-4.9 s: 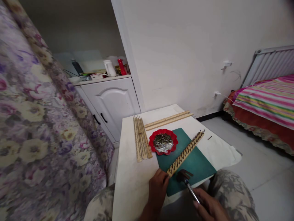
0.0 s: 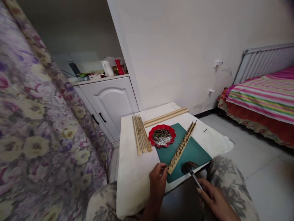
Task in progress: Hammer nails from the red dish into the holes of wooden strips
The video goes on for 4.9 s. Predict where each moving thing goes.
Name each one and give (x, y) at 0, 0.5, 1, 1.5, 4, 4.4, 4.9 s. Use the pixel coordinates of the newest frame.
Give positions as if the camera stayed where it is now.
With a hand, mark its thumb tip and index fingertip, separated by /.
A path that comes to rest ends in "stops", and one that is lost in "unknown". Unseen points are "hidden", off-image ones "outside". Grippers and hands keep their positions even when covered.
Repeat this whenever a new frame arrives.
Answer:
claw hammer: (196, 180) (196, 179) (199, 187) (179, 178) hidden (199, 178) (199, 177)
metal nail: hidden hidden hidden hidden (156, 143) (166, 170) (169, 170)
left hand: (167, 168)/(168, 168) (167, 168)/(167, 168) (168, 169)/(170, 170) (168, 170)/(170, 171) (155, 144)/(155, 143) (164, 174)/(166, 173) (166, 174)/(170, 173)
right hand: (197, 187)/(192, 185) (197, 187)/(192, 185) (198, 193)/(191, 190) (181, 184)/(174, 178) unknown

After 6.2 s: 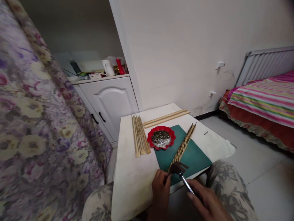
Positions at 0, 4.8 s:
wooden strip studded with nails: (182, 149) (170, 156)
left hand: (169, 175)/(170, 181) (192, 134)/(191, 134)

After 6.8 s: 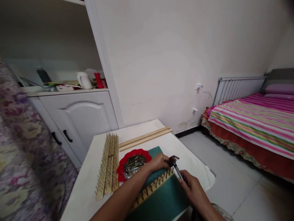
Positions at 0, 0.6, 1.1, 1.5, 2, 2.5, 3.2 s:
claw hammer: (180, 175) (182, 174) (201, 199) (202, 209) (196, 213) (191, 214) (189, 212)
wooden strip studded with nails: (151, 189) (151, 189) (151, 189) (151, 189) (141, 200) (142, 202) (142, 203)
left hand: (171, 169)/(172, 168) (171, 170)/(171, 168) (153, 170)/(156, 170) outside outside outside outside
right hand: (179, 179)/(176, 178) (181, 177)/(177, 175) (201, 204)/(195, 197) (203, 215)/(196, 205) (197, 219)/(191, 211) (192, 220)/(187, 213) (190, 220)/(184, 211)

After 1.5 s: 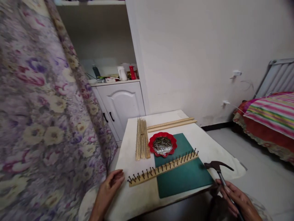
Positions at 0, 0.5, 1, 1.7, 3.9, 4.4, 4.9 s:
claw hammer: (224, 183) (217, 184) (212, 183) (211, 182) hidden hidden (207, 178)
wooden strip studded with nails: (164, 168) (165, 168) (166, 170) (165, 170) (132, 137) stops
left hand: (125, 175)/(125, 170) (138, 185)/(137, 178) (138, 188)/(137, 183) (140, 188)/(139, 181) (132, 151)/(130, 149) (132, 153)/(132, 151) (132, 155)/(133, 151)
right hand: (225, 186)/(218, 180) (218, 187)/(212, 182) (213, 187)/(208, 183) (211, 186)/(206, 180) unknown

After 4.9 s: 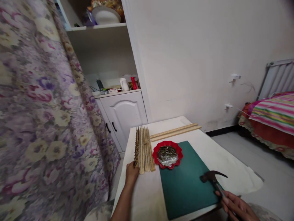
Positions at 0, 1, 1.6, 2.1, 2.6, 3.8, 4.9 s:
claw hammer: (221, 193) (203, 156) (209, 153) (223, 161) (231, 170) (229, 181) (226, 176)
wooden strip with empty holes: (174, 130) (174, 130) (173, 128) (182, 121) (169, 176) (162, 199) (160, 202)
left hand: (136, 168)/(138, 163) (166, 133)/(167, 133) (171, 131)/(171, 131) (177, 123)/(178, 120) (152, 180)/(158, 174) (150, 209)/(158, 193) (160, 205)/(160, 192)
right hand: (222, 198)/(217, 197) (201, 152)/(199, 156) (207, 150)/(205, 154) (220, 155)/(216, 155) (226, 164)/(224, 164) (220, 171)/(218, 170) (219, 168)/(216, 167)

